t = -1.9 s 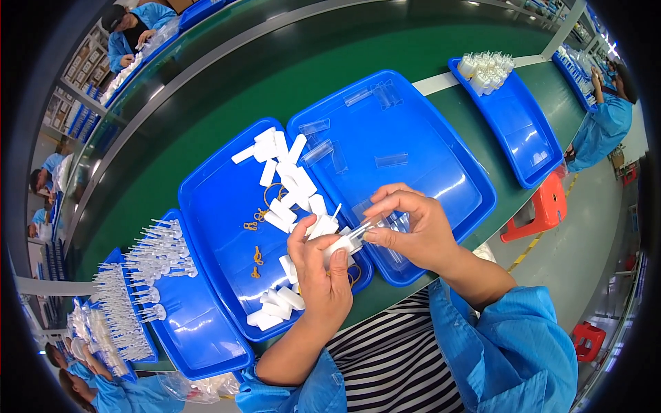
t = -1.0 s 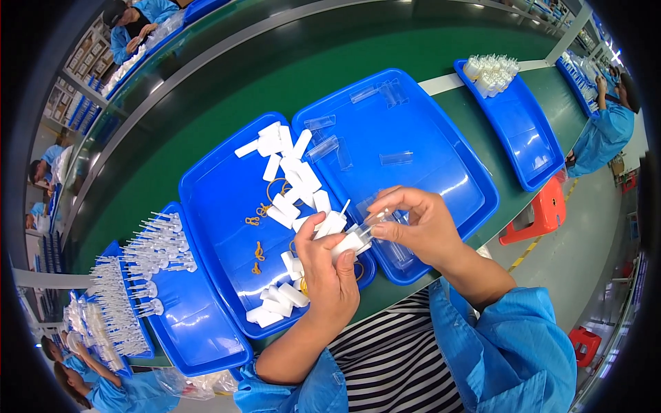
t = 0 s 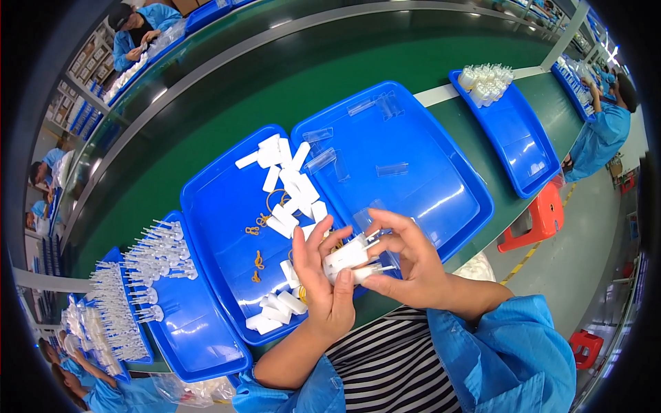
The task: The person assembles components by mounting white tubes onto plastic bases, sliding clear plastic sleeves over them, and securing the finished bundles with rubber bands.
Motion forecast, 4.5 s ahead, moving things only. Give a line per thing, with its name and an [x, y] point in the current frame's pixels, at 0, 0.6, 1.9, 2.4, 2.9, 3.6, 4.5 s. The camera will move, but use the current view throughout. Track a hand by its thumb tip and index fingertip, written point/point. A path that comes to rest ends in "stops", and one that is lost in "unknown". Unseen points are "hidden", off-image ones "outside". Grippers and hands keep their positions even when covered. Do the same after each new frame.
clear plastic sleeve: [393, 169] [393, 169] [399, 207] [388, 224] [383, 231] [366, 242] [366, 256]
left hand: [355, 275]/[295, 229] [362, 265]/[351, 248] [351, 260]/[347, 243] [354, 264]/[352, 246] [358, 263]/[354, 246] [347, 255]/[343, 250] [380, 280]/[337, 235]
right hand: [368, 276]/[371, 215] [368, 259]/[364, 245] [396, 216]/[391, 196] [393, 230]/[385, 202] [382, 238]/[376, 215] [372, 250]/[370, 226] [383, 254]/[377, 239]

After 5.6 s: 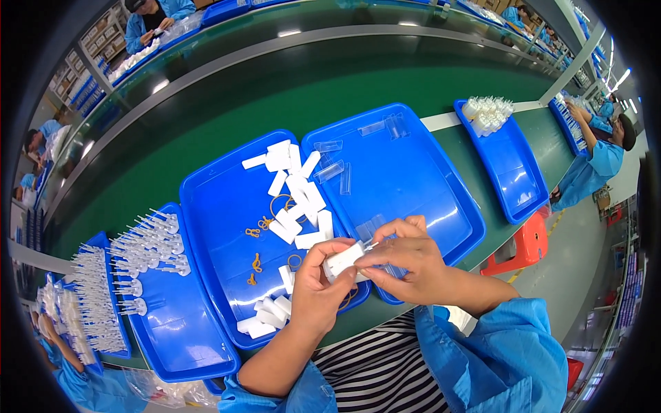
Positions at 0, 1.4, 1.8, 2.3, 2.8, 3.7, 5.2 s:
clear plastic sleeve: [345, 179] [392, 235] [379, 248] [379, 247] [379, 246] [381, 249] [378, 253]
left hand: [355, 270]/[346, 245] [349, 271]/[344, 252] [354, 274]/[352, 258] [357, 274]/[351, 258] [356, 268]/[347, 256] [363, 270]/[350, 259] [350, 268]/[345, 267]
right hand: [367, 273]/[361, 258] [398, 248]/[389, 229] [385, 254]/[378, 228] [385, 252]/[373, 233] [384, 251]/[378, 237] [389, 250]/[391, 238] [382, 256]/[386, 239]

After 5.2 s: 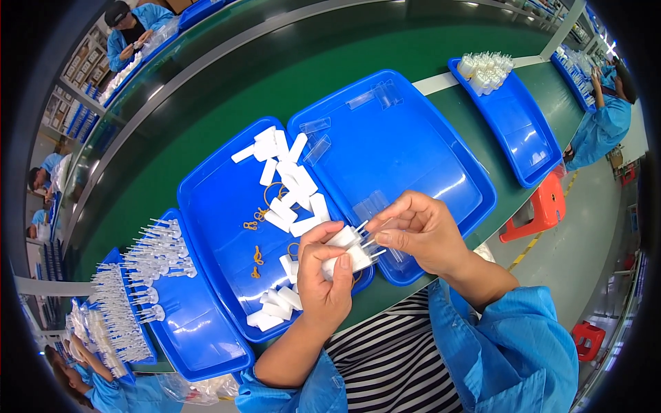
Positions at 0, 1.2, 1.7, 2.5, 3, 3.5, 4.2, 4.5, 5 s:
bundle of white tubes on a pronged plastic base: [347, 256] [352, 258] [347, 251] [335, 245] [349, 253] [350, 252] [346, 250] [349, 250] [356, 250]
clear plastic sleeve: [376, 235] [360, 265] hidden hidden hidden hidden hidden hidden hidden
clear plastic sleeve: [318, 149] [318, 149] [318, 149] [330, 160] [385, 215] [382, 223] [375, 223] [369, 238] [378, 237]
left hand: [347, 254]/[342, 253] [375, 287]/[324, 227] [362, 259]/[350, 232] [349, 249]/[334, 232] [362, 256]/[351, 240] [364, 256]/[351, 239] [355, 249]/[345, 239] [360, 252]/[348, 242] [375, 258]/[353, 241]
right hand: [380, 238]/[383, 220] [370, 273]/[374, 255] [366, 266]/[364, 256] [351, 170]/[342, 161] [389, 222]/[380, 184] [384, 228]/[379, 208] [379, 227]/[370, 211] [386, 228]/[375, 217] [386, 236]/[382, 223]

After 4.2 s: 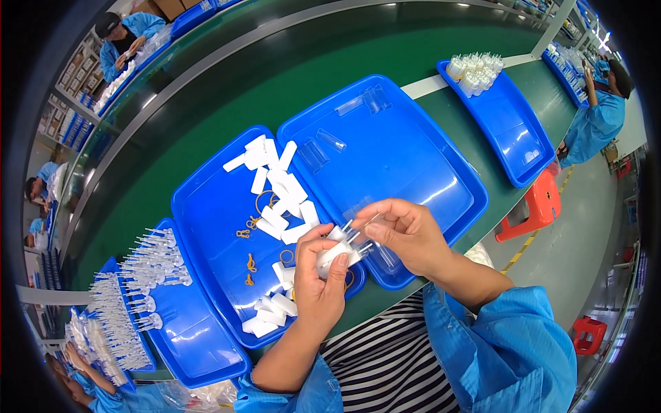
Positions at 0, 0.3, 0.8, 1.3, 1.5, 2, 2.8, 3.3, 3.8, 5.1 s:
clear plastic sleeve: [365, 228] [358, 243] [367, 242] [373, 242] [370, 243] [360, 253] [352, 268] hidden hidden hidden
clear plastic sleeve: [332, 139] [332, 139] [332, 139] [332, 139] [332, 139] [332, 139] [332, 139] [332, 139] [333, 136] [376, 220]
left hand: [345, 254]/[335, 245] [350, 257]/[338, 247] [365, 263]/[343, 247] [351, 263]/[341, 252] [346, 262]/[338, 255] [342, 261]/[335, 254] [342, 295]/[302, 232] [355, 267]/[347, 239] [349, 262]/[338, 244] [347, 259]/[339, 243]
right hand: [368, 233]/[359, 216] [375, 233]/[364, 223] [375, 241]/[371, 229] [380, 239]/[376, 228] [377, 241]/[374, 229] [371, 249]/[371, 236] [363, 273]/[363, 260] [364, 269]/[364, 263] [336, 137]/[331, 125] [380, 229]/[381, 205]

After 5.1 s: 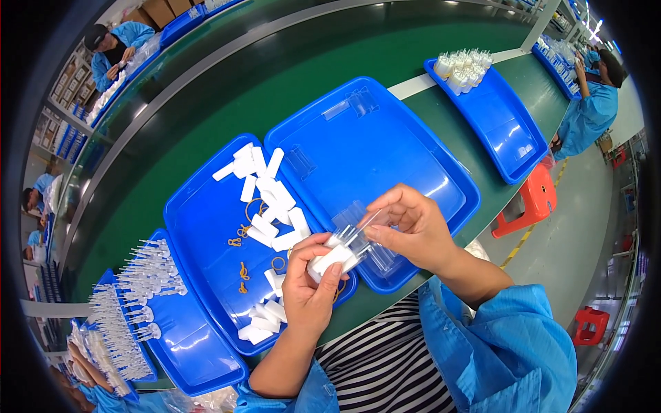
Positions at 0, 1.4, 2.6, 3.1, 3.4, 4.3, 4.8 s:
bundle of white tubes on a pronged plastic base: [334, 260] [329, 261] [333, 259] [333, 262] [334, 270] [347, 325] [264, 335]
clear plastic sleeve: [364, 225] [362, 239] [351, 248] [353, 255] [335, 280] hidden hidden
left hand: [337, 264]/[329, 249] [331, 260]/[326, 247] [329, 264]/[325, 256] [325, 277]/[315, 242] [315, 330]/[291, 240] [368, 334]/[365, 296] [258, 345]/[271, 311]
right hand: [369, 233]/[369, 209] [363, 239]/[369, 225] [358, 242]/[362, 232] [366, 257]/[368, 240] [349, 285]/[354, 269] [368, 360]/[319, 324] [306, 260]/[305, 255]

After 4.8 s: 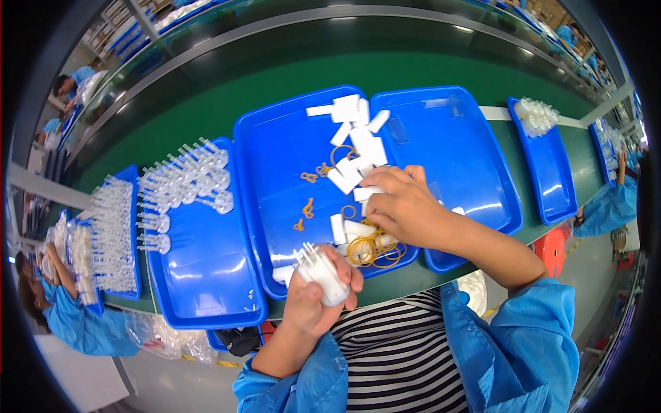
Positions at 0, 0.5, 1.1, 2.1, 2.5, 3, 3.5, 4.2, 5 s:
bundle of white tubes on a pronged plastic base: [322, 276] [331, 267] [340, 260] [404, 283] [415, 269] [416, 253] [410, 253] [435, 239] [463, 250]
yellow rubber band: hidden [359, 256] [374, 259] [451, 249] [442, 256] [428, 252] [413, 248] [441, 240] [464, 248]
left hand: [317, 284]/[334, 254] [362, 265]/[343, 248] [373, 269]/[349, 247] [425, 270]/[414, 261] [438, 291]/[418, 258] [416, 261]/[395, 188] [418, 253]/[355, 187] [430, 274]/[412, 206] [441, 281]/[445, 221]
right hand: [374, 219]/[375, 213] [370, 260]/[371, 256] [390, 271]/[399, 268] [479, 218]/[472, 227] [462, 242]/[448, 247] [440, 313]/[424, 287] [459, 238]/[441, 206] [444, 244]/[442, 225] [465, 256]/[466, 231]

